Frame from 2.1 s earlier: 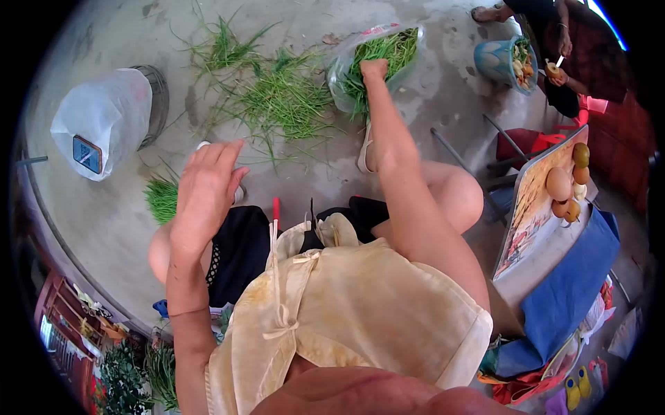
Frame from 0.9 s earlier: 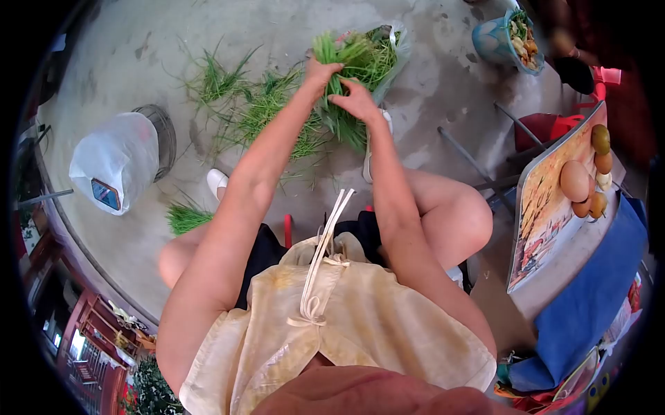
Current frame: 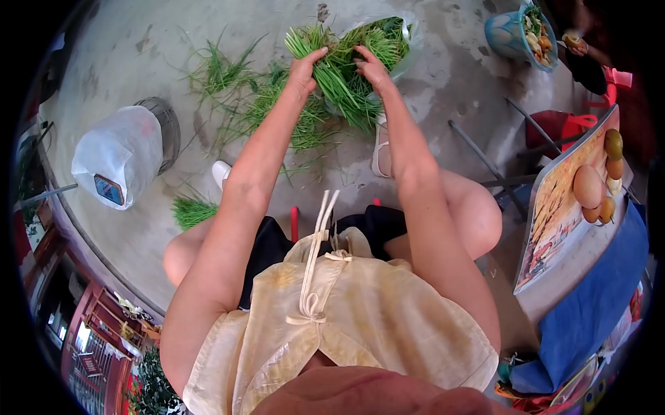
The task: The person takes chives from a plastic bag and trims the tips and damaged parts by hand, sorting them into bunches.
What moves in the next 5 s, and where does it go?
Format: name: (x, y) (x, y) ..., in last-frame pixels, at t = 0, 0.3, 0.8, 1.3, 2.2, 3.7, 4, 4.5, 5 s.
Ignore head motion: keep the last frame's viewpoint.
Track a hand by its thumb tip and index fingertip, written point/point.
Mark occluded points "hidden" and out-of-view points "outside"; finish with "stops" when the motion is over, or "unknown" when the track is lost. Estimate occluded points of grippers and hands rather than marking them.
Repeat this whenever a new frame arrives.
large bunch of green chives: (330, 77) (310, 74) (315, 81) (311, 79) (252, 88) (163, 186) (184, 198) (181, 208) (149, 216)
withered brown clump of stalks: (322, 15) (301, 9) (332, 17) (316, 12) (232, 9) (103, 78) (158, 69) (175, 66) outside
left hand: (324, 49)/(322, 48) (302, 47)/(304, 45) (316, 55)/(318, 51) (302, 52)/(311, 51) (227, 62)/(243, 52) (153, 176)/(163, 157) (177, 183)/(185, 163) (176, 195)/(184, 174) (139, 201)/(147, 190)
right hand: (357, 62)/(356, 46) (358, 56)/(360, 46) (340, 53)/(348, 52) (360, 51)/(386, 47) (366, 57)/(377, 60) (185, 188)/(178, 154) (164, 125)/(165, 101) (184, 71)/(187, 65) outside

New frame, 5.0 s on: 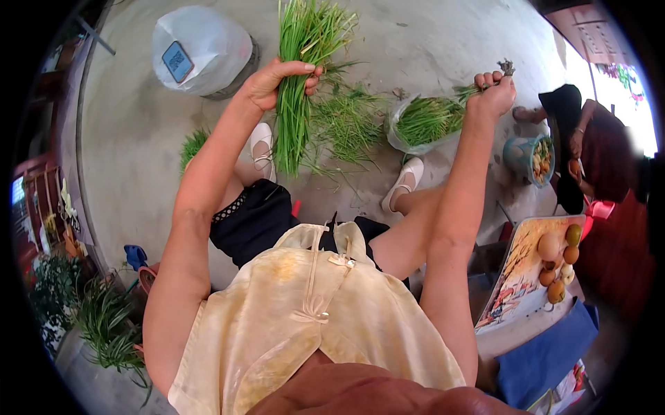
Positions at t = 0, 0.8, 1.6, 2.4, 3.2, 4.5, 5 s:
large bunch of green chives: (297, 81) (318, 87) (323, 87) (316, 93) (329, 95) (319, 90) (320, 88)
left hand: (313, 65)/(319, 67) (337, 77)/(343, 70) (340, 66)/(346, 66) (331, 80)/(334, 80) (350, 79)/(352, 71) (343, 72)/(340, 70) (339, 72)/(340, 68)
right hand: (506, 76)/(504, 77) (430, 44)/(425, 43) (370, 59)/(365, 55) (451, 43)/(445, 43) (364, 65)/(360, 65) (356, 72)/(357, 79) (359, 67)/(357, 67)

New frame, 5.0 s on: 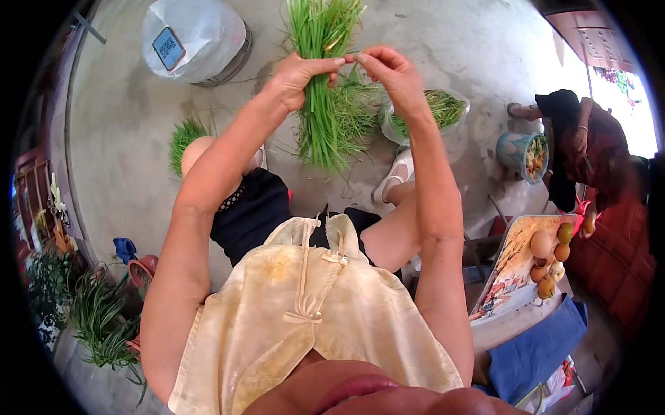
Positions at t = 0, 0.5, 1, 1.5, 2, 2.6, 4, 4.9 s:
large bunch of green chives: (320, 78) (323, 80) (318, 82) (321, 81) (327, 81) (325, 78) (273, 75) (313, 86)
small bunch of chive stalks: hidden hidden hidden hidden hidden hidden (473, 34) (375, 78)
left hand: (341, 62)/(342, 58) (347, 60)/(347, 58) (340, 60)/(343, 60) (346, 63)/(347, 58) (354, 82)/(347, 72) (350, 81)/(345, 70) (292, 58)/(288, 54) (342, 73)/(337, 63)
right hand: (363, 58)/(360, 58) (357, 55)/(354, 57) (393, 43)/(394, 45) (354, 55)/(351, 56) (399, 32)/(394, 31) (399, 34)/(397, 35) (497, 44)/(492, 39) (361, 43)/(354, 45)

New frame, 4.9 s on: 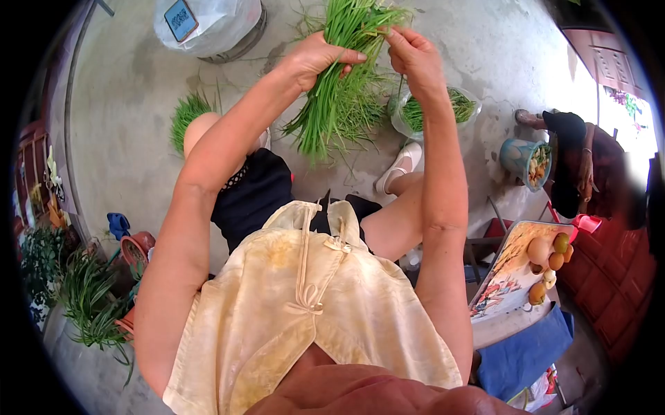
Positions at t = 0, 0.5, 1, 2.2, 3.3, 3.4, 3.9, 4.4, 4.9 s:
large bunch of green chives: (336, 67) (332, 61) (315, 53) (338, 66) (335, 63) (338, 67) (334, 74) (313, 62) (331, 65)
small bunch of chive stalks: (400, 67) (372, 60) (411, 73) (402, 72) (391, 69) (390, 68) (456, 46) (482, 61) (473, 61)
left hand: (368, 58)/(363, 48) (360, 44)/(358, 37) (338, 28)/(339, 27) (368, 52)/(367, 48) (368, 41)/(366, 39) (373, 47)/(370, 42) (362, 71)/(356, 62) (337, 46)/(331, 44) (355, 43)/(356, 40)
right hand: (390, 30)/(382, 32) (375, 42)/(376, 41) (396, 53)/(396, 59) (391, 34)/(390, 34) (381, 41)/(377, 40) (380, 36)/(376, 37) (490, 40)/(484, 37) (529, 65)/(522, 61) (518, 61)/(511, 54)

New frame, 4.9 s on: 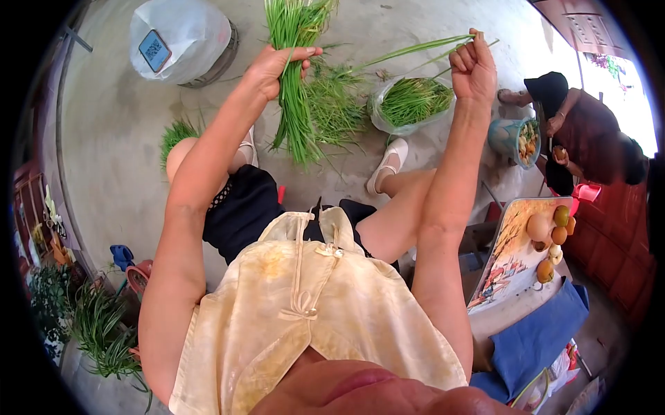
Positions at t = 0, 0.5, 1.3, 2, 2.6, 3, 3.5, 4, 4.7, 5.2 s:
large bunch of green chives: (294, 75) (326, 87) (338, 89) (319, 71) (308, 75) (284, 69) (316, 76) (307, 75) stops
small bunch of chive stalks: (434, 46) (412, 42) (431, 39) (390, 43) (405, 58) (438, 47) (372, 72) (402, 51) (369, 80) (370, 80)
left hand: (314, 50)/(315, 47) (354, 75)/(357, 63) (360, 92)/(358, 80) (344, 69)/(335, 53) (330, 67)/(325, 53) (302, 46)/(297, 44) (342, 54)/(342, 48) (332, 52)/(331, 49) (337, 53)/(336, 48) (334, 52)/(338, 55)
right hand: (480, 36)/(471, 31) (454, 26)/(446, 23) (462, 22)/(457, 22) (368, 29)/(369, 31) (397, 22)/(394, 24) (462, 31)/(461, 43) (357, 34)/(354, 36) (382, 31)/(384, 33) (346, 44)/(344, 49) (347, 48)/(343, 51)

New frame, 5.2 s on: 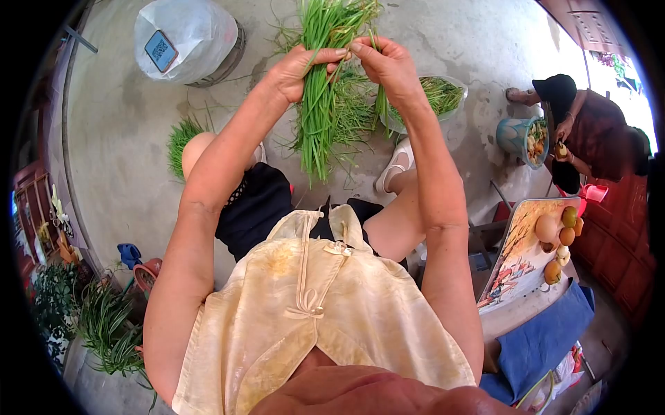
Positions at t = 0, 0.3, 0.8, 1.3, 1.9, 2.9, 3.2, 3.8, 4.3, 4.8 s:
large bunch of green chives: (320, 77) (316, 78) (310, 72) (319, 73) (327, 69) (326, 74) (318, 73) (319, 73) (314, 71) (307, 62)
small bunch of chive stalks: (379, 79) (381, 75) (386, 53) (374, 63) (386, 66) (381, 73) (403, 59) (378, 76) (387, 69) (386, 56)
left hand: (343, 51)/(346, 54) (341, 54)/(345, 56) (335, 50)/(336, 47) (346, 54)/(341, 47) (348, 73)/(340, 51) (350, 53)/(350, 51) (342, 53)/(341, 50) (346, 54)/(344, 49) (338, 49)/(342, 50) (333, 45)/(331, 40)
right hand: (356, 47)/(352, 50) (359, 43)/(358, 46) (363, 48)/(366, 47) (350, 45)/(347, 50) (368, 26)/(370, 30) (356, 38)/(358, 39) (384, 31)/(384, 35) (349, 46)/(351, 52) (369, 34)/(368, 39) (364, 45)/(363, 45)

